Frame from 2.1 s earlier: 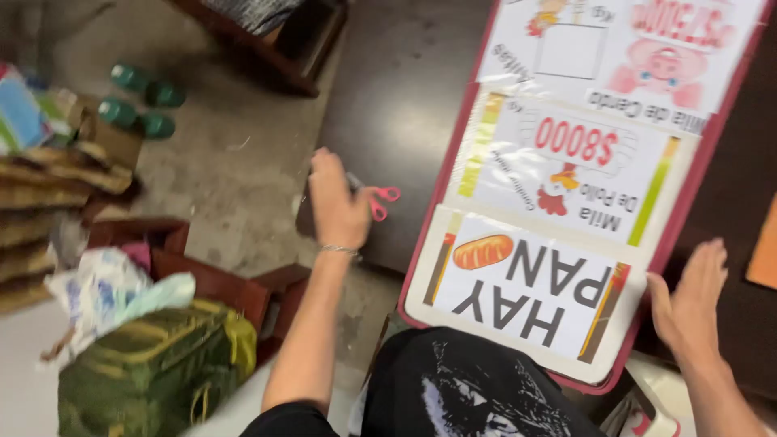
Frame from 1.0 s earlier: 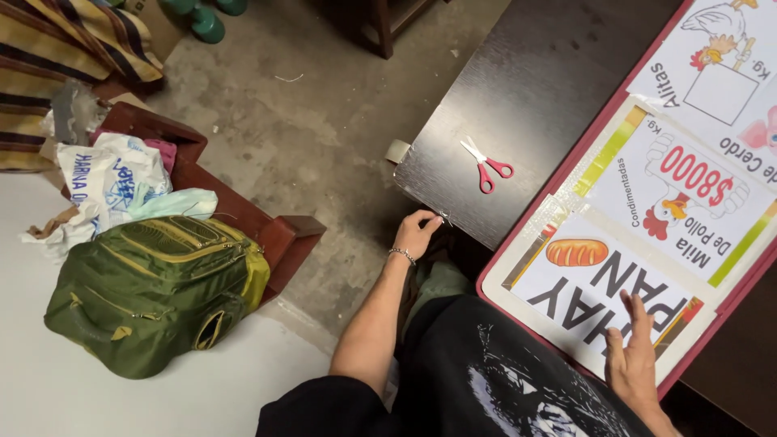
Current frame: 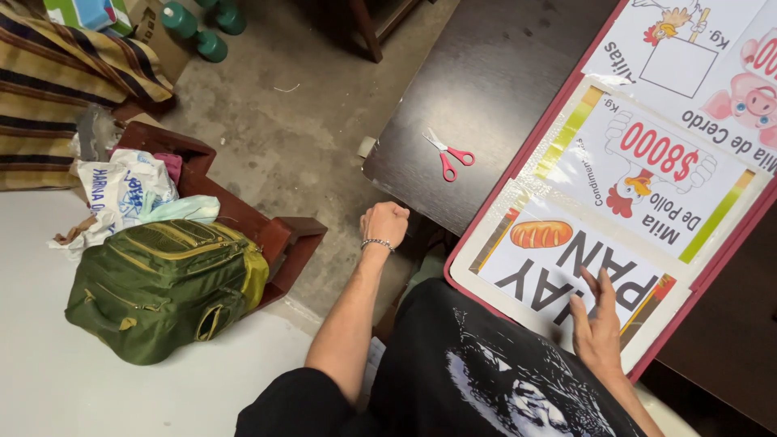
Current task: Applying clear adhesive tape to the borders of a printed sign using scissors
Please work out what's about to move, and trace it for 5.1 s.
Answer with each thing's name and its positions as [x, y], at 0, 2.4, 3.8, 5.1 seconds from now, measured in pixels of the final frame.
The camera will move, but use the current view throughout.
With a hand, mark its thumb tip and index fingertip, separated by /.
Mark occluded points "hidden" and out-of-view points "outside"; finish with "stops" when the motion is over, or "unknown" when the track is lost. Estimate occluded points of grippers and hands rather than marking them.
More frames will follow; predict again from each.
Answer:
strip of clear adhesive tape: [401, 211] [523, 200] [643, 244] [647, 162]
left hand: [400, 216]/[405, 217] [515, 194]/[515, 180] [555, 194]/[553, 195] [569, 112]/[572, 77]
right hand: [576, 298]/[604, 269] outside [736, 297]/[740, 293] [732, 210]/[737, 206]

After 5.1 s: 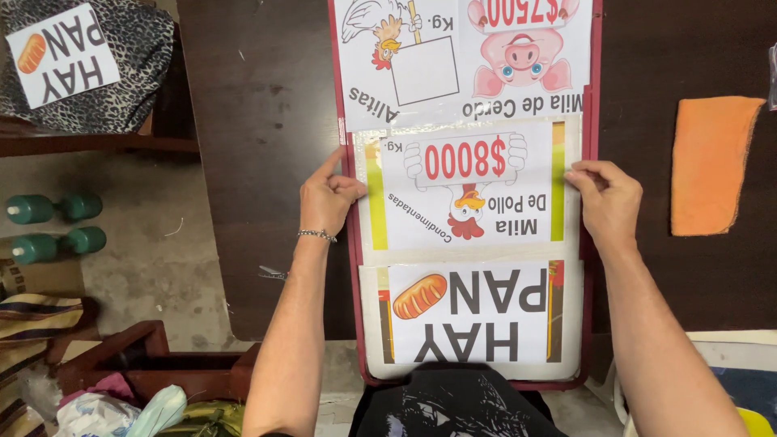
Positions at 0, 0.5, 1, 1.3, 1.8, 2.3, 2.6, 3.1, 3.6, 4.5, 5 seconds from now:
left hand: [361, 187]/[343, 149] [365, 188]/[342, 145] [368, 187]/[342, 147] [369, 186]/[342, 146] [368, 185]/[343, 147] [367, 185]/[342, 149] [368, 185]/[341, 149] [367, 188]/[323, 148] [366, 188]/[300, 148] [491, 234]/[458, 184] [487, 224]/[449, 167]
right hand: [570, 174]/[572, 168] [565, 172]/[567, 167] [559, 168]/[578, 153] [558, 168]/[577, 154] [558, 166]/[577, 153] [555, 168]/[578, 155] [554, 169]/[578, 156] [553, 168]/[578, 154] stops

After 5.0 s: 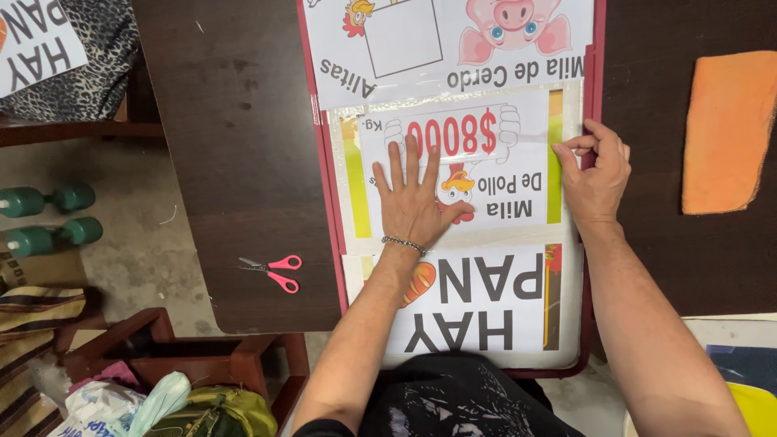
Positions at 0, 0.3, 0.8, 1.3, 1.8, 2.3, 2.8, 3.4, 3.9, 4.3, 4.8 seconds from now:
left hand: [478, 208]/[435, 146] [472, 208]/[427, 142] [440, 197]/[390, 134] [437, 216]/[400, 155] [502, 226]/[467, 164] [539, 205]/[491, 140] [560, 196]/[497, 130] [582, 181]/[518, 117] [597, 175]/[527, 111] [589, 174]/[526, 113] [584, 172]/[527, 113]
right hand: [552, 146]/[582, 122] [553, 145]/[584, 119] [554, 144]/[587, 117] [552, 145]/[588, 115] [552, 145]/[591, 115] [556, 145]/[599, 107] [560, 146]/[600, 104] [564, 147]/[596, 104] [617, 158]/[629, 132] [559, 137]/[564, 118] [556, 131]/[555, 125]

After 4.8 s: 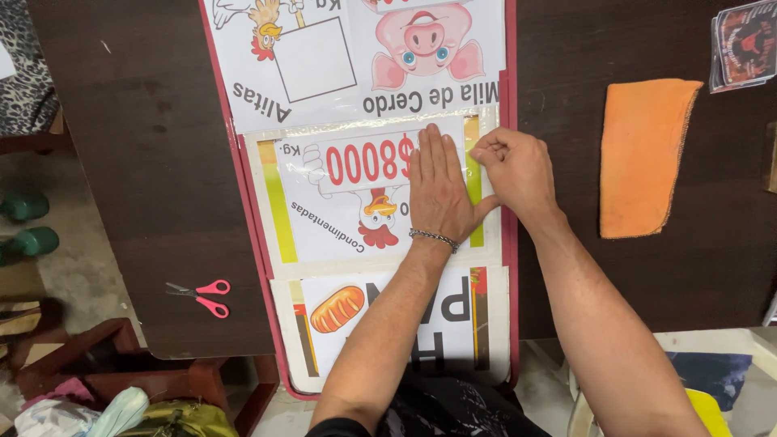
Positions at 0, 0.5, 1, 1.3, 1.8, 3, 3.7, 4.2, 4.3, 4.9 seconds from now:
left hand: [505, 197]/[447, 137] [508, 200]/[446, 137] [508, 224]/[468, 162] [513, 229]/[471, 159] [507, 223]/[461, 156] [501, 226]/[468, 158] [517, 228]/[480, 162] [532, 230]/[493, 153] [533, 227]/[495, 150] [303, 232]/[265, 204]
right hand: [477, 155]/[475, 150] [478, 154]/[476, 147] [479, 155]/[477, 144] [514, 151]/[523, 128] [571, 252]/[572, 236] [485, 160]/[487, 171] [542, 166]/[535, 177] [544, 172]/[538, 174] [552, 170]/[548, 177] [484, 181]/[480, 182]

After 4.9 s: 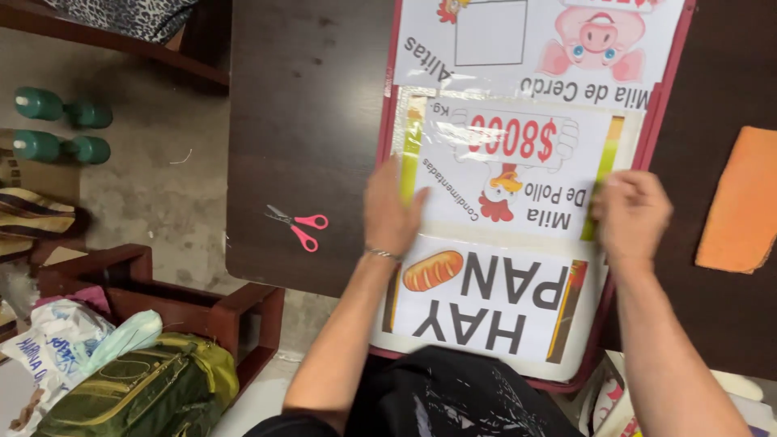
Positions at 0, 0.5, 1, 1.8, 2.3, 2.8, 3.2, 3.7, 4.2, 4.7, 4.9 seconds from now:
left hand: [425, 190]/[399, 156] [374, 202]/[353, 174] [375, 203]/[355, 175] [371, 201]/[354, 173] [422, 142]/[399, 118] [414, 134]/[414, 138] stops
right hand: [614, 183]/[613, 183] [428, 110]/[418, 117] [429, 107]/[434, 115] [429, 123]/[439, 129] [434, 121]/[427, 131] [442, 108]/[423, 111] [461, 121]/[435, 120] [451, 121]/[430, 116] [444, 165]/[429, 115] stops

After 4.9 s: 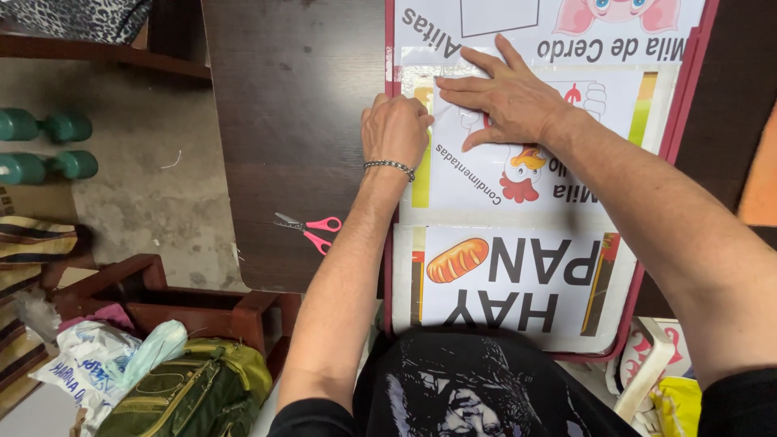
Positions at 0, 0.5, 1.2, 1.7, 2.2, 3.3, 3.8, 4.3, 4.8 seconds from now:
right hand: [463, 153]/[441, 90] [465, 152]/[440, 89] [464, 150]/[440, 89] [464, 150]/[440, 89] [464, 150]/[440, 90] [464, 145]/[493, 77] [447, 166]/[482, 114] [445, 162]/[485, 112] [413, 168]/[479, 104]

